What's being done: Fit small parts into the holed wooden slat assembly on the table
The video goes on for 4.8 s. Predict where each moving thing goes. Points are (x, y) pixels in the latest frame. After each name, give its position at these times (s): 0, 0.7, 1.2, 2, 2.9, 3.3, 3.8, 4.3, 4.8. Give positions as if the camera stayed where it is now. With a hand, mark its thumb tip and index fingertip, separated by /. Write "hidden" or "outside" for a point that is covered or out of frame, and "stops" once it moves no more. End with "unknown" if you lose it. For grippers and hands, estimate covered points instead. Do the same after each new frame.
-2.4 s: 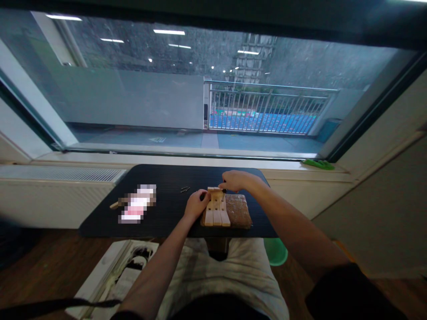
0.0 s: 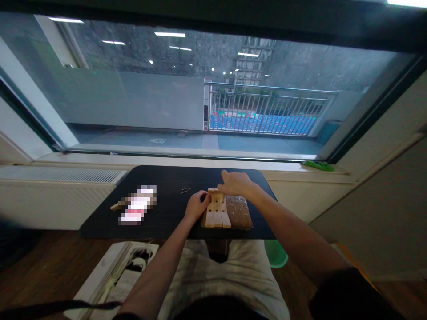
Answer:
right hand: (219, 186)/(223, 179) (219, 187)/(220, 185) (223, 188)/(221, 182) (227, 190)/(222, 178) stops

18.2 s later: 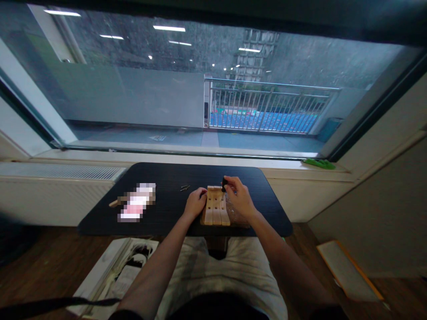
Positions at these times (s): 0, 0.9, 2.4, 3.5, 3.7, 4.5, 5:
left hand: (204, 194)/(209, 194) (205, 194)/(209, 194) (224, 176)/(223, 172) (227, 179)/(223, 182) stops
right hand: (225, 186)/(221, 178) (225, 186)/(223, 179) (222, 187)/(223, 180) (227, 199)/(222, 196) (225, 199)/(222, 195) (221, 202)/(223, 187) (220, 202)/(222, 192)

